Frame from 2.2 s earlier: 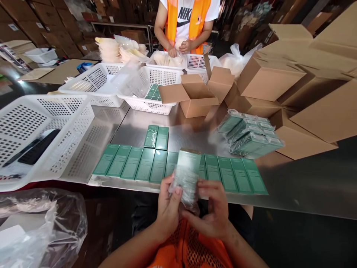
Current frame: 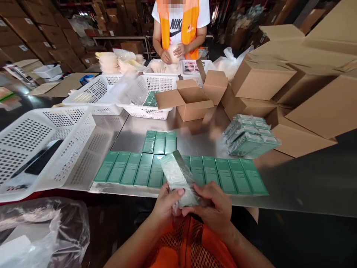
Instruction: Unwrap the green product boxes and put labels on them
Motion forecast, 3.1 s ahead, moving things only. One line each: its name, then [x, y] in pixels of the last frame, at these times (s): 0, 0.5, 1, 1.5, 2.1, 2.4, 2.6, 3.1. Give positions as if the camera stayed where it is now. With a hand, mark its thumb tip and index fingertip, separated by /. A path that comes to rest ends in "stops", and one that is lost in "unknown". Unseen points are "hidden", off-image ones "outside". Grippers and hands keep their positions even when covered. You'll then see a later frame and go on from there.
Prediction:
green product box: [180, 179] [186, 186] [185, 138] [183, 144] stops
green product box: hidden hidden hidden hidden [240, 153] [197, 190] [196, 189] [217, 170]
clear plastic wrapper: [182, 186] [186, 198] [189, 235] [175, 240] [183, 211] hidden hidden hidden
clear plastic wrapper: hidden hidden hidden hidden [235, 152] [192, 183] [195, 188] [206, 220]
left hand: [181, 187]/[181, 184] [172, 190]/[177, 183] [194, 226]/[172, 233] [191, 263]/[173, 247] [197, 210]/[198, 208] [184, 175]/[188, 167] [200, 192]/[197, 181] [213, 222]/[207, 217]
right hand: [184, 210]/[194, 190] [193, 159]/[192, 153] [187, 124]/[188, 127] [185, 136]/[188, 126] [244, 161]/[255, 154] [204, 215]/[216, 186] [203, 211]/[213, 199] [221, 147]/[224, 141]

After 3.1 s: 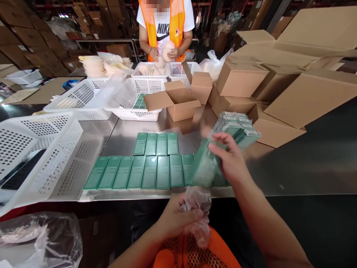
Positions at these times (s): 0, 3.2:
green product box: [205, 164] [184, 142]
clear plastic wrapper: [198, 212] [195, 241]
left hand: [204, 212]/[200, 210] [200, 199]/[205, 190]
right hand: [207, 142]/[210, 136] [196, 216]/[204, 215]

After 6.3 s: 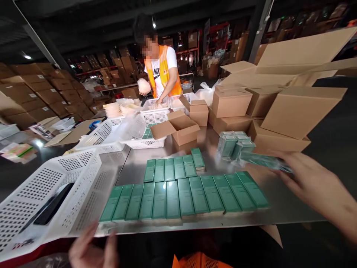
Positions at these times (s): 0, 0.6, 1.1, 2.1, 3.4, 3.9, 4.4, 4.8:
green product box: [263, 162] [197, 207] [214, 211] [208, 163] stops
green product box: hidden hidden hidden hidden [235, 149] [191, 216] [201, 218] [201, 218]
clear plastic wrapper: [261, 161] [196, 204] [210, 224] outside hidden hidden hidden hidden
clear plastic wrapper: hidden hidden hidden hidden [232, 150] [188, 210] [195, 210] [196, 212]
left hand: [118, 221]/[110, 216] [200, 209]/[198, 202] [216, 238]/[213, 228] [166, 253]/[166, 266] [193, 251]/outside [182, 198]/[186, 189] [181, 215]/[180, 198] [182, 205]/[180, 204]
right hand: [272, 168]/[262, 153] [212, 233]/[210, 220] [217, 188]/[218, 178] [195, 166]/[196, 150] [233, 155]/[226, 148] [196, 232]/[209, 209] [209, 222]/[213, 218] [213, 234]/[202, 205]

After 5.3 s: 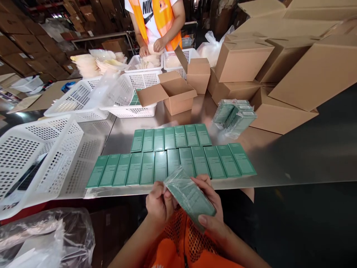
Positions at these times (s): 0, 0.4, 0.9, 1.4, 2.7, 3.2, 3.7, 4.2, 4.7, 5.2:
green product box: [191, 198] [191, 196] [190, 196] [184, 195] [129, 142] stops
green product box: hidden hidden hidden hidden hidden hidden [252, 128] [193, 190] [196, 189] [196, 194]
clear plastic wrapper: [184, 190] [184, 189] [186, 201] [183, 208] [124, 245] [149, 228] [175, 210] hidden hidden hidden
clear plastic wrapper: hidden hidden hidden hidden hidden hidden [246, 129] [189, 179] [190, 181] [184, 187]
left hand: [167, 188]/[169, 196] [188, 214]/[191, 219] [193, 197]/[187, 190] [182, 203]/[186, 189] [128, 231]/[129, 230] unknown
right hand: [203, 218]/[190, 181] [202, 210]/[203, 192] [196, 211]/[199, 191] [189, 185]/[182, 173] [132, 134]/[128, 131] [197, 121]/[194, 107] [259, 139]/[264, 122] [189, 200]/[201, 173] [205, 197]/[190, 176] [206, 195]/[190, 177]

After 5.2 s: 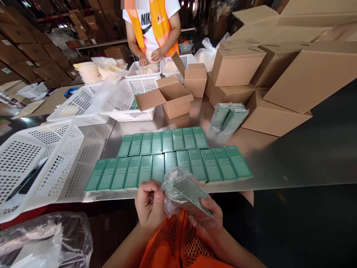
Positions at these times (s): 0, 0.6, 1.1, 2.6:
green product box: [191, 197] [178, 200] [193, 230] [205, 235]
clear plastic wrapper: [180, 189] [178, 197] [183, 235] [198, 253]
left hand: [158, 187]/[158, 190] [174, 187]/[172, 173] [182, 205]/[181, 207] [206, 254]/[204, 248]
right hand: [201, 197]/[186, 180] [186, 227]/[186, 195] [197, 212]/[192, 214] [214, 250]/[213, 232]

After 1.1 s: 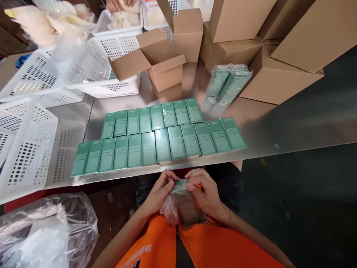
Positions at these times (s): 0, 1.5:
green product box: [186, 201] [197, 202]
clear plastic wrapper: [176, 206] [190, 217]
left hand: [174, 180]/[174, 181] [198, 217]/[197, 211]
right hand: [189, 185]/[185, 187] [205, 214]/[205, 198]

